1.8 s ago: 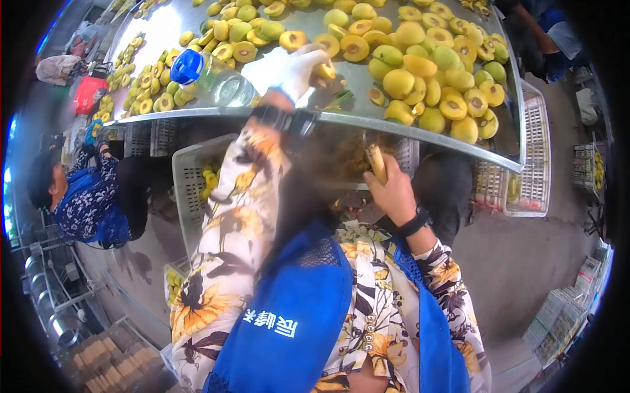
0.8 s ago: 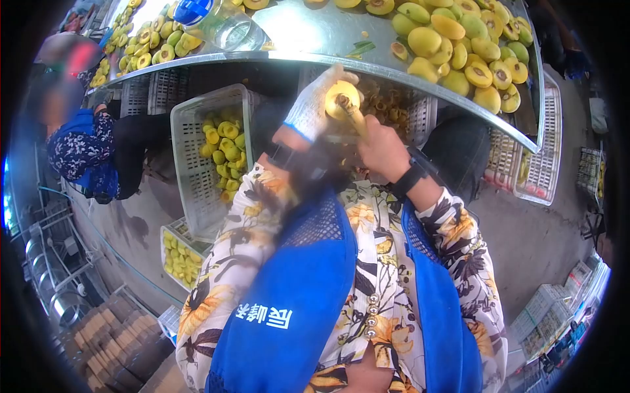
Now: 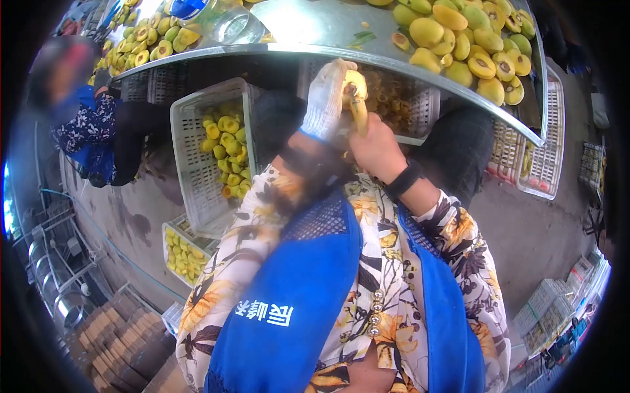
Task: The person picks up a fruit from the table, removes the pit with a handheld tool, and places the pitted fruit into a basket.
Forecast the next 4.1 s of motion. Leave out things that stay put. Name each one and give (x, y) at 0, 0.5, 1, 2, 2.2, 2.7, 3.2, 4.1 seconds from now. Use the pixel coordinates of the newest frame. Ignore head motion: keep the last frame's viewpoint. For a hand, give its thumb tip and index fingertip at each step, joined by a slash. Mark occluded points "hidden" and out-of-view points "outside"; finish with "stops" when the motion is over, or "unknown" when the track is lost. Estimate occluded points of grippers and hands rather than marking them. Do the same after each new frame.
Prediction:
wooden-handled pitting tool: (358, 110) (353, 112) (354, 123) (355, 123) (357, 124) (353, 123) (349, 125) (364, 113)
yellow peach half: (354, 87) (354, 86) (354, 97) (352, 96) (351, 99) (351, 100) (348, 100) hidden
left hand: (338, 59)/(355, 71) (335, 61)/(352, 65) (345, 62)/(363, 78) (337, 64)/(355, 82) (336, 62)/(356, 79) (328, 59)/(361, 83) (330, 59)/(354, 79) outside
right hand: (354, 134)/(361, 131) (353, 135)/(357, 129) (351, 141)/(353, 133) (351, 140)/(352, 134) (352, 139)/(353, 132) (344, 147)/(346, 141) (344, 139)/(345, 136) (359, 134)/(364, 125)

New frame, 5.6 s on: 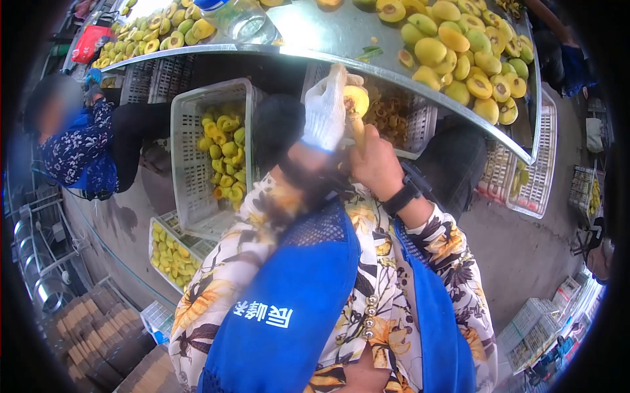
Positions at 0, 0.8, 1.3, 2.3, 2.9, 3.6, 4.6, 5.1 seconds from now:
wooden-handled pitting tool: (357, 128) (356, 135) (376, 126) (399, 74) (378, 122) (370, 114) (373, 122) (366, 128)
yellow peach half: (354, 101) (249, 97) hidden hidden hidden hidden hidden hidden
orange-yellow peach half: (330, 3) (330, 3) outside (364, 100) (371, 102) (367, 91) (369, 99) (365, 103)
left hand: (345, 68)/(360, 83) (228, 73)/(249, 75) outside (345, 74)/(369, 86) (364, 82)/(371, 86) (369, 81)/(365, 75) (357, 68)/(373, 84) (360, 68)/(368, 87)
right hand: (356, 146)/(364, 140) (354, 156)/(350, 150) (372, 142)/(381, 134) (388, 89)/(401, 69) (377, 144)/(388, 138) (369, 136)/(377, 132) (364, 141)/(364, 140) (357, 147)/(358, 145)

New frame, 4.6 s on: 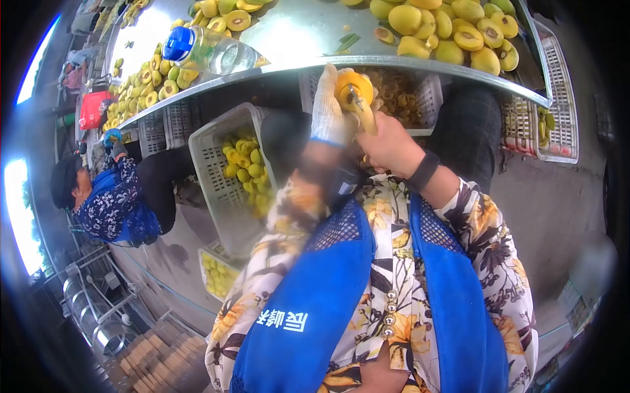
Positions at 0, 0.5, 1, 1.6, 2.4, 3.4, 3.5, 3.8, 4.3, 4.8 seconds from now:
wooden-handled pitting tool: (363, 113) (358, 121) (352, 124) (349, 132) (371, 107) (355, 95) (359, 106) (362, 114) (354, 124) (358, 126)
orange-yellow peach half: (354, 90) (347, 98) (341, 101) (346, 106) hidden hidden hidden hidden hidden hidden
yellow peach half: hidden hidden hidden hidden hidden (335, 97) (335, 96) (344, 93) (340, 101) (354, 102)
left hand: (328, 65)/(352, 74) (330, 65)/(347, 79) (318, 71)/(341, 81) (332, 77)/(350, 87) (289, 25)/(279, 7) (308, 78)/(335, 77) (307, 79)/(332, 76) (322, 79)/(335, 75) (325, 78)/(335, 82) (334, 74)/(352, 77)
right hand: (359, 135)/(361, 133) (355, 143)/(356, 140) (350, 153)/(350, 147) (346, 158)/(344, 152) (367, 126)/(372, 119) (346, 113)/(361, 95) (353, 125)/(367, 109) (361, 136)/(374, 128) (356, 142)/(360, 133) (359, 154)/(355, 146)

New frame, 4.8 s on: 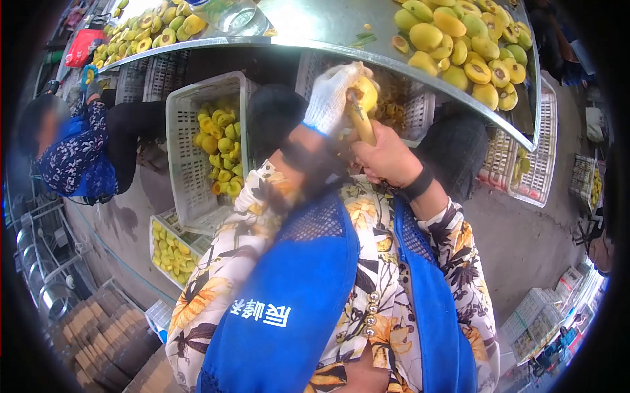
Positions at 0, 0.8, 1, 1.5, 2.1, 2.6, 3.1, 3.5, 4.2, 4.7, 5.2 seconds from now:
wooden-handled pitting tool: (360, 120) (364, 132) (362, 124) (413, 126) (377, 103) (380, 112) (367, 115) (366, 122) (363, 130) (375, 122) (388, 114)
yellow peach half: (425, 37) (425, 37) (425, 37) (417, 33) (365, 76) (378, 86) (372, 90) (373, 94) (242, 94) hidden hidden
yellow peach half: (422, 65) (422, 65) (422, 65) (422, 65) (422, 65) (422, 65) (422, 65) (422, 65) (422, 65) (387, 48) (336, 31)
small peach piece with pit: (401, 44) (401, 44) (401, 44) (401, 44) (401, 44) (401, 44) (401, 44) (401, 44) (401, 44) (379, 40) (357, 38)
left hand: (354, 64)/(368, 73) (227, 75)/(221, 76) (273, 40)/(262, 36) (433, 26)/(427, 21) (353, 42)/(373, 58) (377, 58)/(382, 66) (365, 66)/(372, 68) (368, 62)/(374, 68) (248, 75)/(234, 67) (445, 74)/(426, 56) (322, 7)/(347, 17)
right hand: (355, 146)/(351, 138) (361, 148)/(367, 132) (357, 138)/(366, 127) (404, 136)/(411, 133) (375, 124)/(385, 117) (371, 133)/(379, 123) (359, 137)/(360, 131) (354, 144)/(355, 139) (362, 147)/(367, 136) (374, 145)/(380, 135) (381, 134)/(380, 126)

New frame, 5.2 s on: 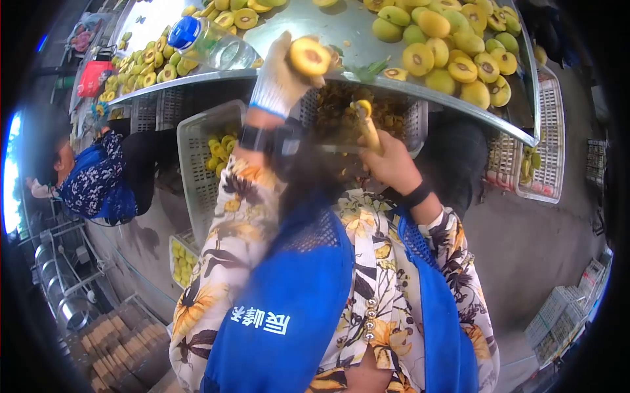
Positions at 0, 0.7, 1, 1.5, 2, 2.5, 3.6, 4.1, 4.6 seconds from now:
wooden-handled pitting tool: (368, 131) (377, 122) (372, 111) (347, 132) (343, 139) (339, 145) (388, 118) (429, 107) (371, 111)
yellow peach half: (309, 57) (338, 126) (344, 123) (332, 112) (338, 118) (340, 125) hidden hidden hidden
yellow peach half: (417, 59) (417, 59) (417, 59) (417, 59) (417, 59) (417, 59) (417, 59) (398, 72) (340, 111)
left hand: (291, 37)/(319, 41) (323, 92)/(351, 109) (315, 91)/(346, 104) (306, 93)/(328, 94) (330, 89)/(343, 102) (328, 96)/(346, 109) (374, 57)/(361, 32) (418, 75)/(394, 65) (320, 87)/(339, 90)
right hand: (362, 152)/(362, 144) (360, 136)/(367, 130) (353, 124)/(357, 116) (342, 149)/(355, 139) (342, 160)/(351, 152) (330, 172)/(332, 164) (371, 136)/(375, 132) (404, 113)/(428, 99) (358, 124)/(374, 114)

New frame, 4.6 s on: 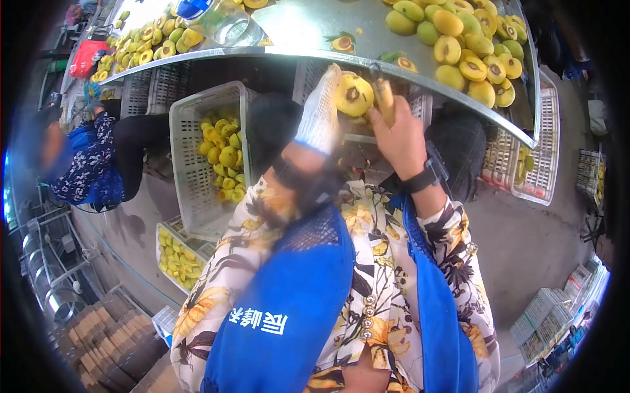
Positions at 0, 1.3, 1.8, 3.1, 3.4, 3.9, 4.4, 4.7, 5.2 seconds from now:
wooden-handled pitting tool: (384, 98) (355, 121) (352, 120) (364, 118) (397, 120) (389, 93) (380, 106) (384, 108) (378, 119)
yellow-green peach half: (401, 23) (401, 23) (401, 23) (401, 23) (409, 3) (368, 63) (374, 83) (377, 83) (380, 92)
left hand: (335, 69)/(353, 74) (346, 73)/(360, 78) (345, 60)/(362, 77) (340, 37)/(337, 30) (409, 25)/(411, 17) (355, 29)/(371, 44) (354, 63)/(368, 60) (352, 64)/(371, 62) (369, 63)/(383, 75)
right hand: (371, 110)/(387, 102) (352, 141)/(358, 134) (347, 138)/(351, 131) (354, 134)/(357, 136) (384, 132)/(385, 133) (382, 111)/(391, 106) (375, 128)/(388, 123) (378, 128)/(391, 125) (375, 139)/(380, 132)

